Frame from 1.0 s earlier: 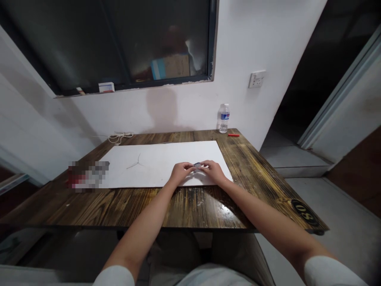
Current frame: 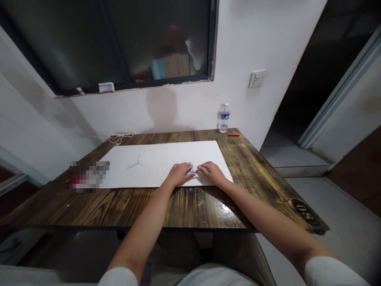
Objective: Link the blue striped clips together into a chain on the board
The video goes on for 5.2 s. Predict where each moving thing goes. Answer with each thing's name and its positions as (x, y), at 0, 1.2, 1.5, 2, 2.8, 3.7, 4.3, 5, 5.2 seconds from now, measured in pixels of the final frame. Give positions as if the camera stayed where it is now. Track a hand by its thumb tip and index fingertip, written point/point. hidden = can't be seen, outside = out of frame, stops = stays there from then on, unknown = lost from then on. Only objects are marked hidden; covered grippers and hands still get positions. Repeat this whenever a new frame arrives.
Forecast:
blue striped clip: hidden hidden hidden hidden (195, 178) (187, 180) (193, 172) (189, 174) (189, 175)
left hand: (194, 175)/(194, 167) (186, 170)/(184, 169) (194, 181)/(196, 169) (191, 172)/(187, 177) unknown
right hand: (198, 168)/(196, 169) (198, 175)/(197, 175) (198, 175)/(196, 173) (201, 169)/(200, 172) (198, 174)/(196, 175) (195, 194)/(186, 185) (194, 178)/(193, 170) (199, 179)/(197, 179) (199, 185)/(192, 179)

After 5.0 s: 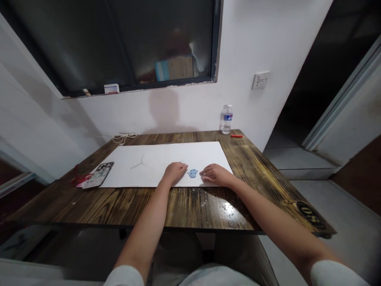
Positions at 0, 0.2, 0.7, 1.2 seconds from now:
blue striped clip: (194, 172) (192, 173) (197, 165) (189, 163)
blue striped clip: (192, 175) (192, 176) (195, 169) (184, 163)
left hand: (188, 166)/(188, 172) (191, 170)/(192, 170) (196, 175)/(198, 170) (186, 165)/(184, 168)
right hand: (202, 179)/(200, 180) (202, 186)/(195, 179) (199, 183)/(196, 170) (203, 173)/(202, 175)

